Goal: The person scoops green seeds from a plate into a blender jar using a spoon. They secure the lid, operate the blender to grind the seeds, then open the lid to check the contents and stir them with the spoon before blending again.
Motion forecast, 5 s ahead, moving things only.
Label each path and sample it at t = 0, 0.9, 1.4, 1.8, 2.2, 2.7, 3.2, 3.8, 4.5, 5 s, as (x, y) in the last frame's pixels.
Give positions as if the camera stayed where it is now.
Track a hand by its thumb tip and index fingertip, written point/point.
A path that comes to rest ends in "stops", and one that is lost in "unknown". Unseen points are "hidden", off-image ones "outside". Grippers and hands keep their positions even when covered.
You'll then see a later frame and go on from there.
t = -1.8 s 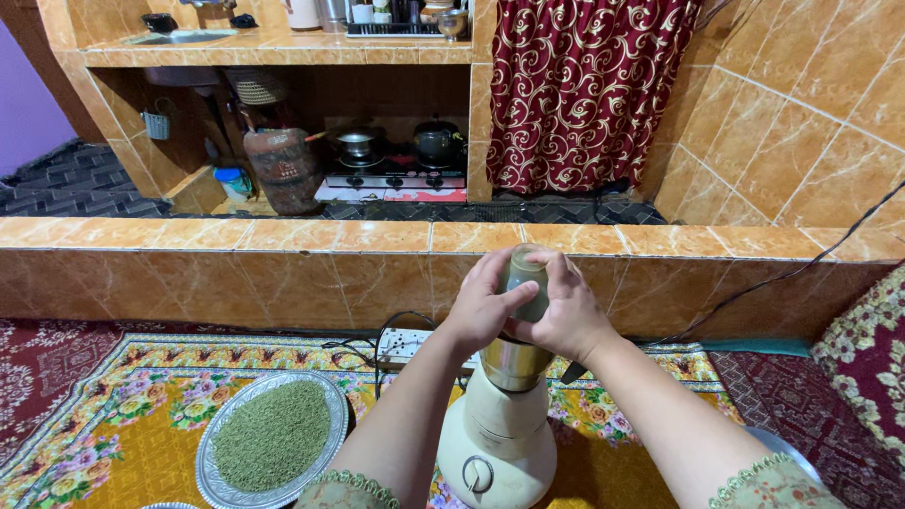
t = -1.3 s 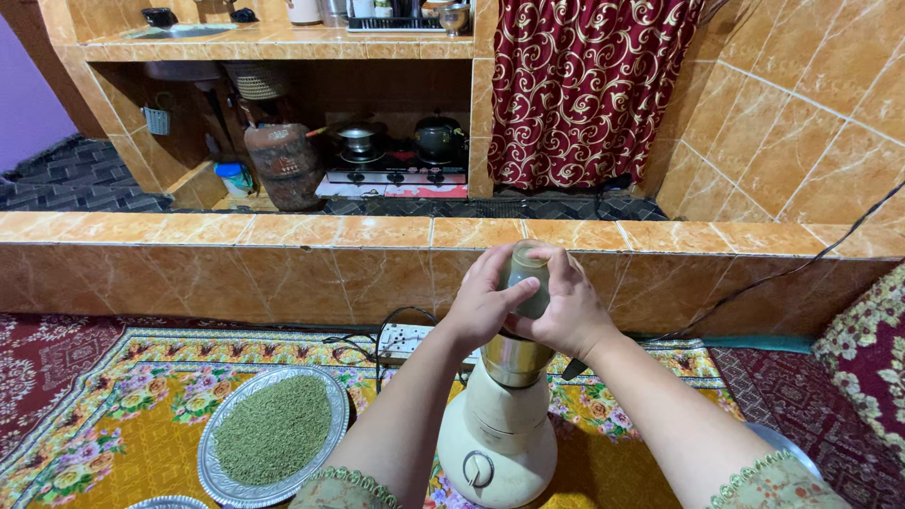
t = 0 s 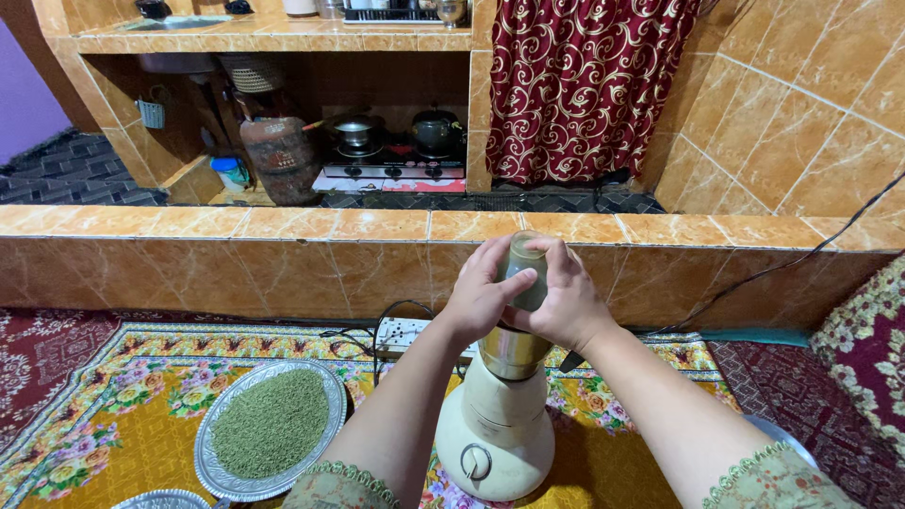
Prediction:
left hand: (531, 275)/(520, 236) (531, 274)/(518, 235) (529, 273)/(515, 233) (528, 273)/(517, 233) (530, 273)/(514, 230) (528, 272)/(514, 230) (528, 273)/(516, 231) (529, 272)/(517, 230) (528, 273)/(513, 230) (529, 273)/(502, 225)

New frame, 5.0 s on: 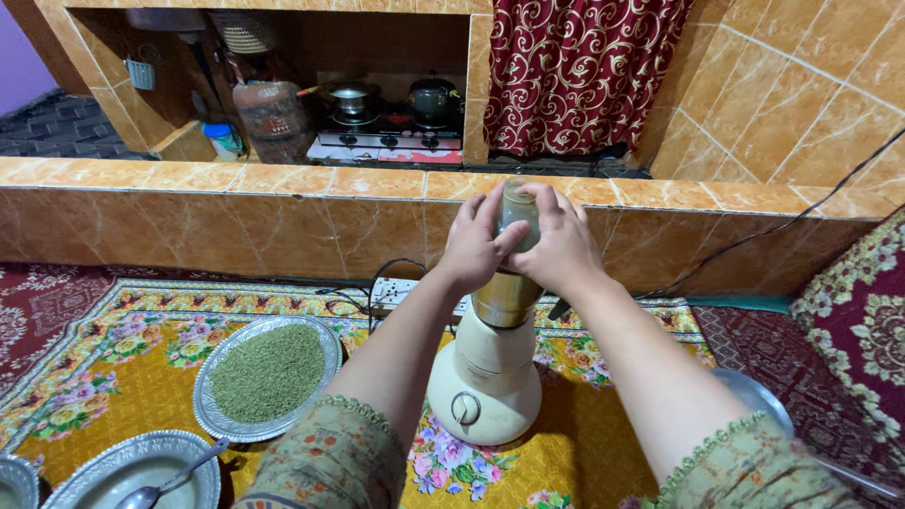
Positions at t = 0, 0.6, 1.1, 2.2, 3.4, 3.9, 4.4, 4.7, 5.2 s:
left hand: (525, 230)/(500, 184) (495, 253)/(485, 203) (489, 264)/(485, 208) stops

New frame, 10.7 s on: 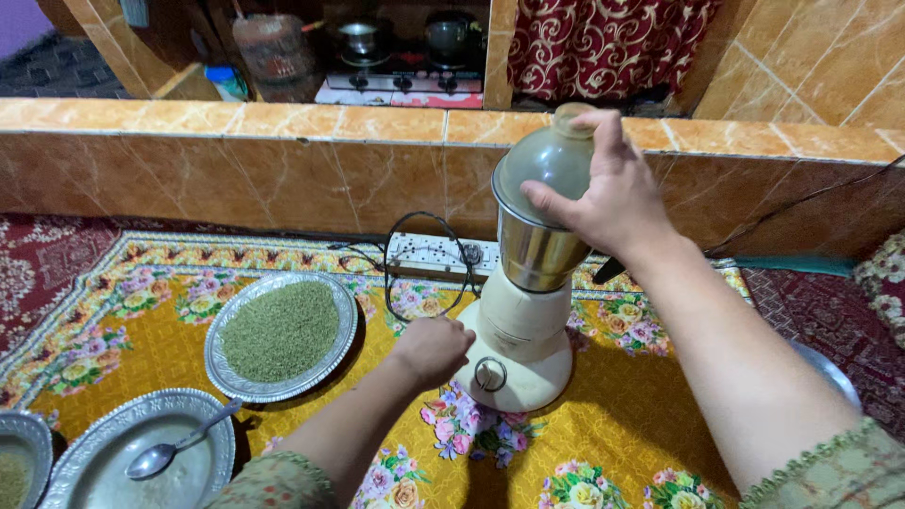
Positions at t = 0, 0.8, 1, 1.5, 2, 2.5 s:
left hand: (464, 356)/(460, 348) (493, 392)/(489, 383) (491, 387)/(486, 384) (485, 389)/(484, 391) (489, 375)/(481, 382) (444, 266)/(426, 260)
right hand: (527, 192)/(582, 126) (529, 190)/(584, 131) (533, 191)/(584, 129) (530, 190)/(584, 130) (527, 189)/(583, 123) (541, 182)/(589, 86)

